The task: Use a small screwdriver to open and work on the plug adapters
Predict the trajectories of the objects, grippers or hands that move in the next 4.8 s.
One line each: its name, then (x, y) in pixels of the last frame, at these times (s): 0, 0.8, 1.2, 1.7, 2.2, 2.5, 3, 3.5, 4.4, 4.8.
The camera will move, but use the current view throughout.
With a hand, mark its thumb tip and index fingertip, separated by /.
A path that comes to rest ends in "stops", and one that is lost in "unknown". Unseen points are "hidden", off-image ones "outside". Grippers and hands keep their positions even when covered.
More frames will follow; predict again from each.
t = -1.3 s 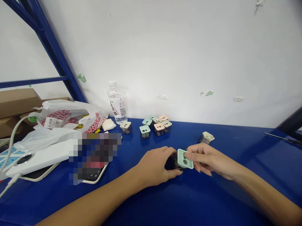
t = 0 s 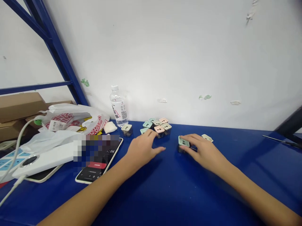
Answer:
mint green adapter lid: (184, 141) (188, 132) stops
dark translucent adapter base: (182, 148) (186, 138) stops
mint green adapter lid: (144, 131) (171, 156) (172, 163) (178, 169) (177, 175) (176, 177) (178, 172) (177, 173) (178, 173) (178, 177)
dark translucent adapter base: (152, 145) (164, 161) (166, 165) (186, 170) (186, 177) (186, 178) (189, 170) (187, 175) stops
small red-handled screwdriver: (205, 153) (202, 152) (194, 159) (188, 180) (186, 188) (183, 188) (188, 173) (185, 193) (188, 193) (191, 179)
left hand: (163, 149)/(158, 138) (175, 163)/(168, 161) (178, 177)/(173, 156) (184, 188)/(176, 164) (180, 196)/(174, 166) (179, 196)/(172, 169) (182, 188)/(182, 170) (184, 192)/(173, 164) (187, 197)/(174, 170) (186, 191)/(178, 173)
right hand: (183, 146)/(179, 140) (204, 158)/(209, 159) (203, 165)/(203, 166) (180, 181)/(173, 159) (178, 185)/(175, 177) (178, 188)/(177, 179) (180, 173)/(172, 163) (183, 181)/(176, 174) (177, 182)/(176, 177) (178, 177)/(180, 179)

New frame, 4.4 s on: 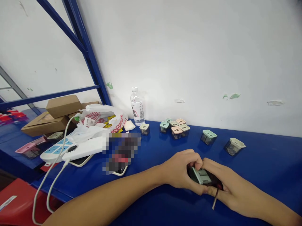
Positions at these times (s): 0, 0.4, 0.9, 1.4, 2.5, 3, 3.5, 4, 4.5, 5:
mint green adapter lid: (200, 176) (200, 179) (196, 170) (196, 160) (186, 148) (188, 149) (186, 144) (188, 143) (191, 147) (191, 148)
dark translucent adapter base: (212, 180) (212, 177) (211, 171) (215, 159) (206, 160) (204, 163) (201, 165) stops
small red-handled screwdriver: (216, 196) (220, 183) (219, 177) (222, 165) (215, 171) (211, 170) (214, 156) (217, 158) (214, 160) (213, 161)
left hand: (212, 202)/(196, 171) (210, 196)/(201, 176) (208, 191)/(199, 169) (197, 173)/(197, 160) (183, 151)/(190, 142) (188, 155)/(198, 142) (192, 148)/(195, 134) (200, 159)/(198, 141) (202, 166)/(197, 147) (201, 166)/(196, 147)
right hand: (199, 185)/(197, 179) (201, 179)/(202, 182) (200, 172)/(199, 174) (207, 162)/(205, 156) (205, 165)/(203, 154) (199, 169)/(194, 152) (212, 157)/(209, 161) (219, 159)/(223, 171) (215, 161)/(218, 172) (214, 160)/(222, 175)

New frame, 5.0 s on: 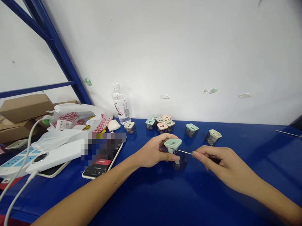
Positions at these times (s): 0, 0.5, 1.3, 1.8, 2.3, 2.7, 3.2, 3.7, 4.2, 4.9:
mint green adapter lid: (173, 144) (176, 145) (175, 143) (176, 142) (177, 144) (177, 144) (178, 146) stops
left hand: (181, 161)/(178, 142) (181, 158)/(179, 140) (181, 146)/(180, 141) (179, 145)/(180, 138) (179, 148)/(178, 136) (180, 149)/(179, 137) (182, 152)/(180, 138) (181, 151)/(180, 138) (181, 151)/(181, 137) (181, 155)/(182, 139)
right hand: (193, 154)/(201, 167) (194, 152)/(204, 169) (199, 157)/(199, 161) (198, 152)/(200, 155) (199, 151)/(199, 153) (199, 151)/(198, 152) (198, 153)/(195, 151) (200, 153)/(196, 153) (199, 158)/(192, 154) (197, 158)/(204, 174)

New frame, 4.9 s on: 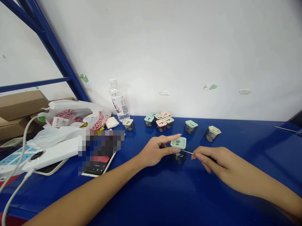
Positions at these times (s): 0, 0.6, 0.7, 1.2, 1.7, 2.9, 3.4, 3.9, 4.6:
small red-handled screwdriver: (193, 154) (192, 149) (191, 148) (192, 148) (193, 148) (191, 149) (191, 150) (192, 145) (193, 145)
left hand: (180, 151)/(181, 136) (181, 145)/(181, 137) (180, 144)/(181, 136) (180, 146)/(181, 138) (181, 147)/(181, 139) (181, 148)/(181, 139) (181, 148)/(181, 138) (178, 143)/(178, 133) (180, 141)/(177, 138)
right hand: (196, 154)/(203, 170) (202, 151)/(194, 152) (205, 150)/(194, 150) (196, 148)/(195, 148) (196, 150)/(194, 148) (195, 149)/(194, 150) (193, 151)/(192, 149) (198, 148)/(193, 147) (200, 149)/(190, 144)

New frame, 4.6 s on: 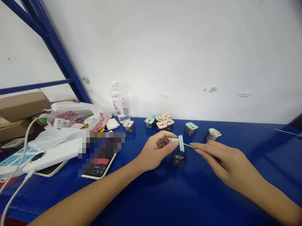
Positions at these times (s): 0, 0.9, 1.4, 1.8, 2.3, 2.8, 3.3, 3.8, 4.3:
mint green adapter lid: (180, 143) (187, 159) (186, 156) (181, 153) (179, 146) (186, 150) (189, 153) (185, 153) (184, 154)
small red-handled screwdriver: (193, 148) (194, 158) (201, 157) (199, 156) (199, 162) (197, 162) (196, 167) (192, 163) (192, 163)
left hand: (180, 143)/(178, 140) (185, 157)/(185, 156) (185, 151)/(183, 153) (183, 147)/(183, 140) (181, 141)/(177, 131) (188, 148)/(183, 141) (177, 143)/(168, 147) (179, 149)/(173, 154) (177, 148)/(174, 151)
right hand: (200, 152)/(190, 146) (201, 159)/(191, 161) (195, 157)/(192, 164) (189, 164)/(186, 138) (189, 157)/(186, 137) (190, 155)/(187, 142) (194, 158)/(188, 146) (185, 159)/(179, 144) (183, 159)/(177, 147)

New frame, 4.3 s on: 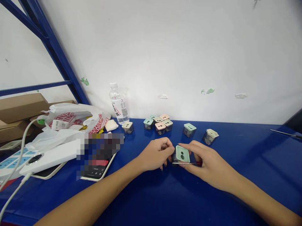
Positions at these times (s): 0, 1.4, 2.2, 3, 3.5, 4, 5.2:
mint green adapter lid: (183, 154) (194, 135) stops
dark translucent adapter base: (175, 158) (192, 141) stops
pink adapter lid: (160, 126) (168, 143) (177, 164) (171, 151) (167, 145) (168, 145) (170, 149)
dark translucent adapter base: (160, 131) (171, 151) (187, 169) (188, 156) (179, 162) stops
small red-handled screwdriver: (191, 163) (194, 152) (184, 167) (192, 164) (194, 160) (195, 147) (188, 156)
left hand: (176, 148)/(173, 152) (175, 151)/(168, 142) (186, 183)/(176, 159) (175, 161)/(171, 145) (172, 157)/(175, 135) (174, 155)/(177, 134) (177, 161)/(181, 140)
right hand: (182, 160)/(175, 148) (184, 157)/(181, 142) (186, 173)/(181, 164) (185, 163)/(181, 154) (188, 162)/(186, 157) (197, 149)/(202, 160) (190, 157)/(198, 171)

